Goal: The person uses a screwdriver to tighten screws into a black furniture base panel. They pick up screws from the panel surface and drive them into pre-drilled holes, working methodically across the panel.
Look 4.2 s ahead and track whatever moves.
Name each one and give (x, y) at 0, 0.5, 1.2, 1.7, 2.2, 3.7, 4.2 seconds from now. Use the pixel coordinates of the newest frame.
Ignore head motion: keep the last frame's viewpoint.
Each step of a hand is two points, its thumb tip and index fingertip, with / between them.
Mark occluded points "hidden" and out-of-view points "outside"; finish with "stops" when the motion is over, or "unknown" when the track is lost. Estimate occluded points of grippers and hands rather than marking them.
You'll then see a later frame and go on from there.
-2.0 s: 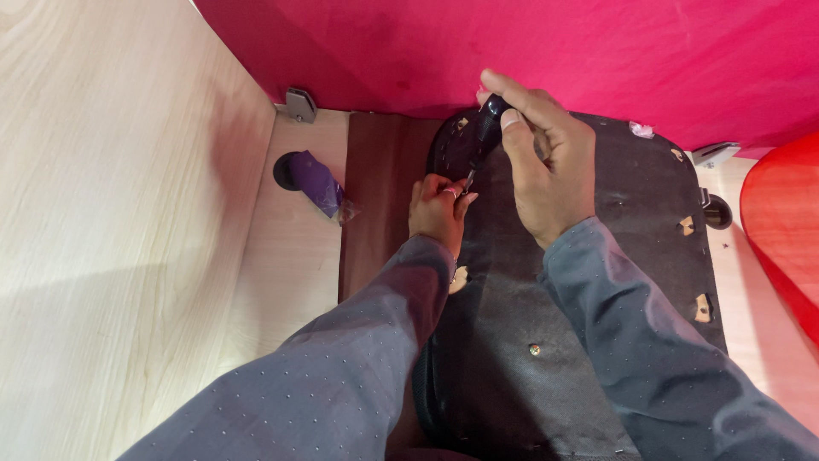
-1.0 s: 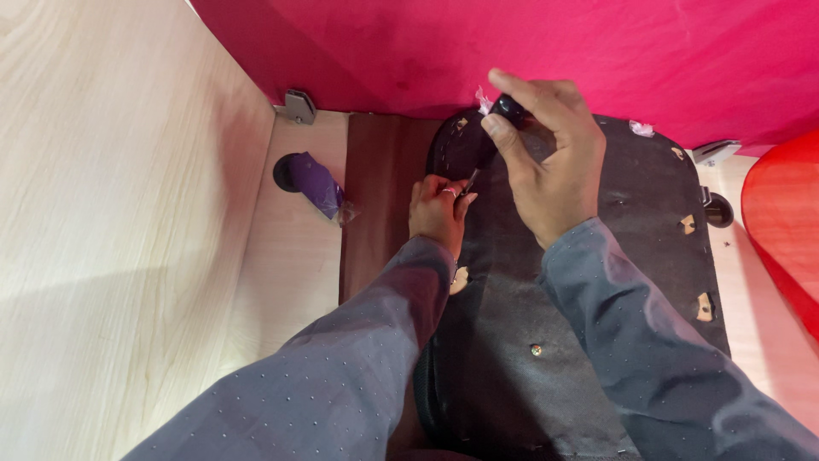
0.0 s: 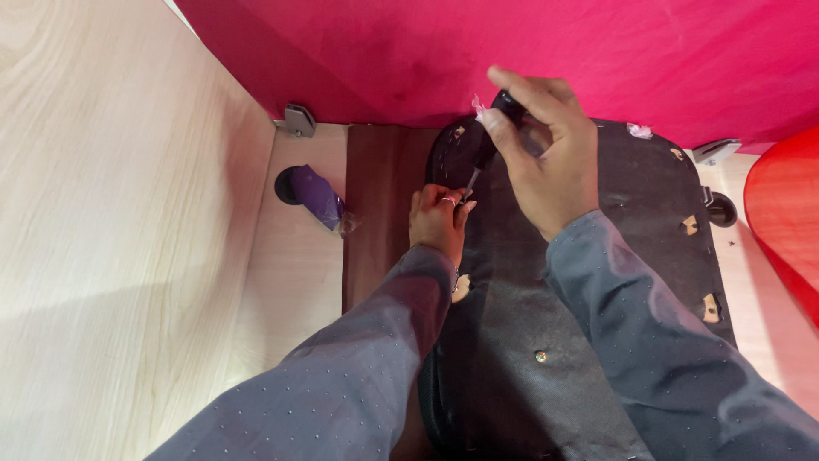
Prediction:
right hand: (487, 118)/(491, 72) (481, 125)/(476, 88) (529, 122)/(507, 74) (510, 117)/(511, 73) (476, 130)/(478, 88) (498, 134)/(489, 85) (500, 130)/(498, 84)

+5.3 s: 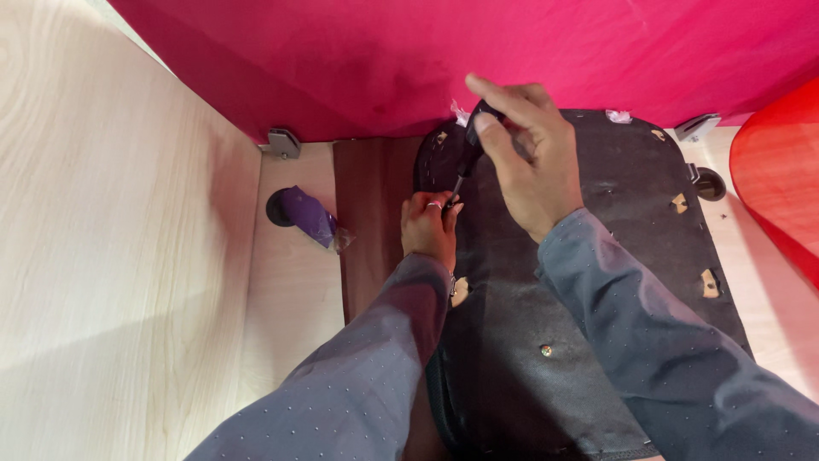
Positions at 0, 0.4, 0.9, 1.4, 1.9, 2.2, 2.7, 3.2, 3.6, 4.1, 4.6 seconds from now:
right hand: (478, 122)/(469, 78) (498, 124)/(484, 95) (485, 124)/(474, 91) (472, 126)/(468, 91) (468, 127)/(466, 96) (469, 130)/(462, 96) (459, 139)/(458, 100) (466, 132)/(468, 94) (486, 129)/(483, 90) (472, 140)/(462, 93) (498, 133)/(474, 104)

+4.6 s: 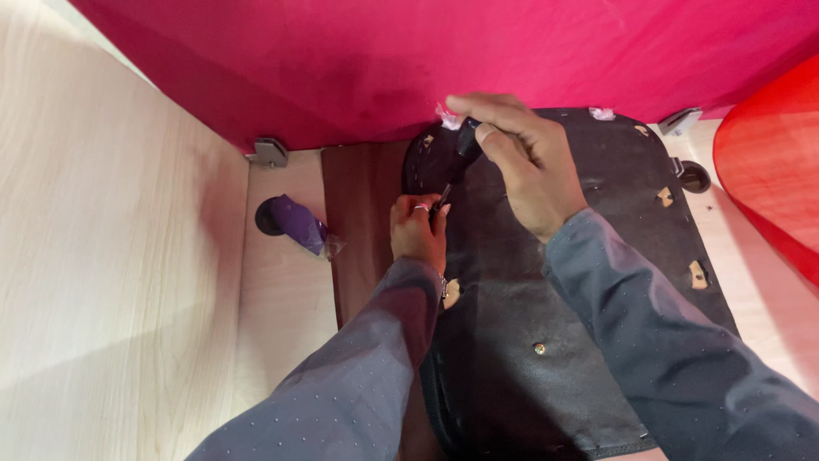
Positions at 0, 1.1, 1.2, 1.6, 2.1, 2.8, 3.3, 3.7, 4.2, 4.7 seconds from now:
black-handled screwdriver: (463, 154) (477, 157) (471, 156) (466, 153) (454, 157) (457, 165) (457, 170) (458, 158) (450, 149) (438, 164)
left hand: (447, 205)/(439, 201) (448, 210)/(443, 204) (448, 212)/(442, 201) (440, 216)/(446, 187) (445, 214)/(435, 192) (451, 212)/(427, 209) (447, 205)/(424, 208) (443, 203)/(423, 209) (459, 206)/(420, 204) (455, 206)/(418, 204)
right hand: (480, 136)/(454, 108) (503, 133)/(492, 112) (492, 130)/(486, 112) (480, 131)/(487, 110) (469, 151)/(459, 106) (443, 152)/(444, 98) (441, 181)/(441, 149) (458, 148)/(458, 91) (468, 137)/(450, 84) (443, 150)/(434, 116)

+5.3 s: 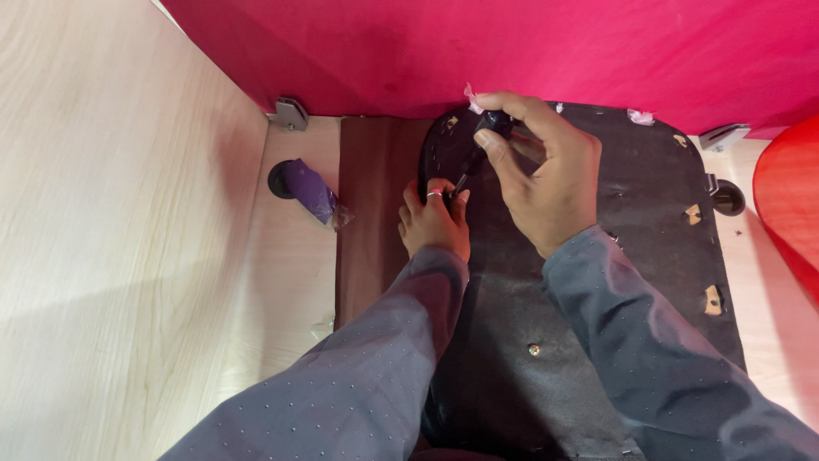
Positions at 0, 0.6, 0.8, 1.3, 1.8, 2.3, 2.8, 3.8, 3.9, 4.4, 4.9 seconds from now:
right hand: (480, 134)/(482, 100) (474, 150)/(470, 112) (487, 134)/(482, 97) (474, 154)/(467, 106) (482, 120)/(473, 86) (479, 126)/(476, 103) (487, 120)/(487, 82) (490, 116)/(479, 92) (486, 117)/(479, 94) (480, 125)/(477, 88) (481, 117)/(469, 91)

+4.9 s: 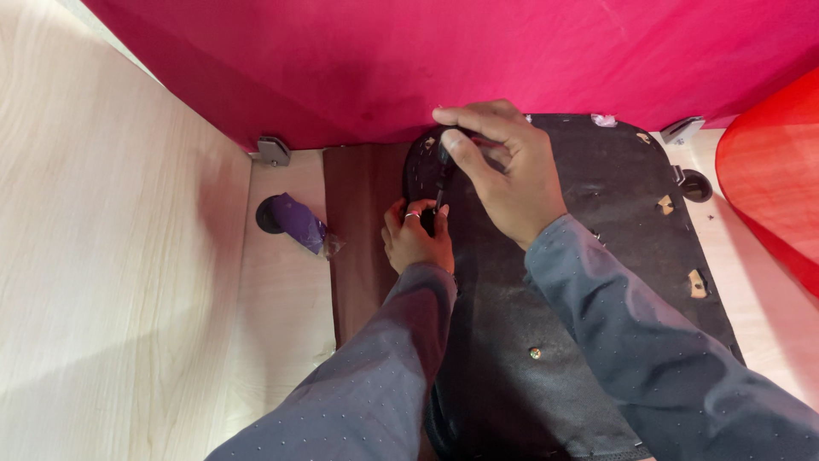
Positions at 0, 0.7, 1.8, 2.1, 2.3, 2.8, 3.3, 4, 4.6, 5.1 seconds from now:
black-handled screwdriver: (445, 164) (468, 163) (475, 163) (458, 162) (462, 163) (456, 160) (465, 161) (464, 163) (454, 164) (464, 160)
right hand: (451, 138)/(437, 115) (477, 147)/(474, 118) (477, 151)/(480, 121) (462, 153)/(455, 119) (453, 153)/(454, 130) (454, 157)/(450, 121) (472, 147)/(461, 111) (457, 152)/(459, 129) (456, 147)/(444, 124) (461, 138)/(460, 113)

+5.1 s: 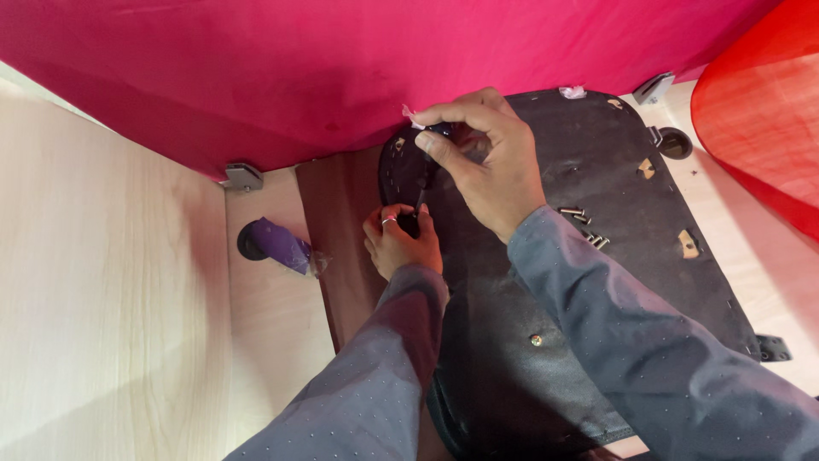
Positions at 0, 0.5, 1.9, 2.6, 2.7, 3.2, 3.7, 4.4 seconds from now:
black-handled screwdriver: (430, 163) (423, 165) (418, 166) (432, 171) (430, 173) (446, 180) (451, 190) (465, 191)
left hand: (423, 207)/(410, 214) (424, 209)/(409, 215) (431, 208)/(408, 215) (423, 211)/(408, 214) (426, 214)/(410, 213) (484, 289)/(412, 210) (471, 284)/(403, 254) (454, 288)/(432, 305)
right hand: (423, 141)/(417, 117) (415, 154)/(409, 123) (416, 153)/(399, 119) (441, 149)/(417, 109) (437, 157)/(418, 118) (453, 168)/(433, 122) (459, 182)/(440, 145) (478, 183)/(459, 151)

